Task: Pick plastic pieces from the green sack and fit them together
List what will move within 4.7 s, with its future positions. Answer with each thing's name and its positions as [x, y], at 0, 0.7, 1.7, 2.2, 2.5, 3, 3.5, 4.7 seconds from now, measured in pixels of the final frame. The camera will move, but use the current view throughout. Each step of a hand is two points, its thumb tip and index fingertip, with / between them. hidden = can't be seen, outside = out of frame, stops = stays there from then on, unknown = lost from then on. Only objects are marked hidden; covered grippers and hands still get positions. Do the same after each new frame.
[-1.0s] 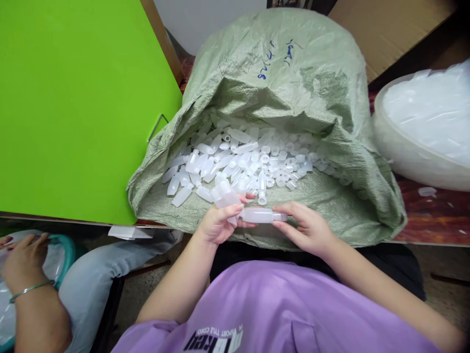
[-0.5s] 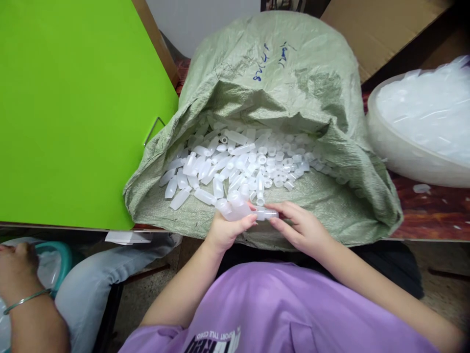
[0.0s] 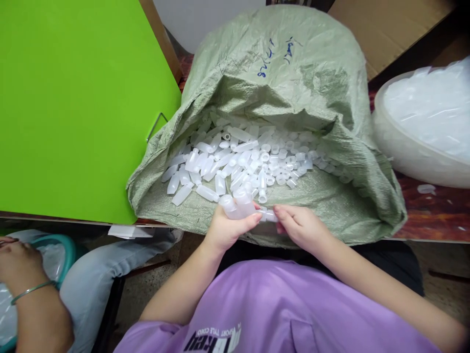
bunch of translucent plastic bottles: [237, 204] [230, 209] [203, 250] [264, 247] hidden hidden hidden hidden
translucent plastic bottle with cap: [261, 215] [257, 218] [224, 275] [276, 255] hidden hidden hidden hidden
small clear plastic cap: hidden hidden hidden [276, 194] [306, 201] [318, 206] [302, 210] [297, 213]
handful of translucent plastic bottles: [175, 178] [175, 178] [175, 178] [175, 178] [175, 178] [175, 178] [184, 178] [195, 166]
left hand: [261, 215]/[256, 209] [258, 221]/[252, 214] [217, 266]/[219, 259] [272, 240]/[272, 241] [289, 233]/[287, 227] [257, 269]/[258, 257] [193, 190]/[176, 176] [202, 179]/[192, 174]
right hand: [272, 214]/[268, 215] [267, 228]/[264, 217] [268, 205]/[265, 197] [276, 202]/[272, 191] [306, 209]/[300, 195] [315, 211]/[307, 198] [298, 218]/[294, 206] [294, 222]/[289, 210]

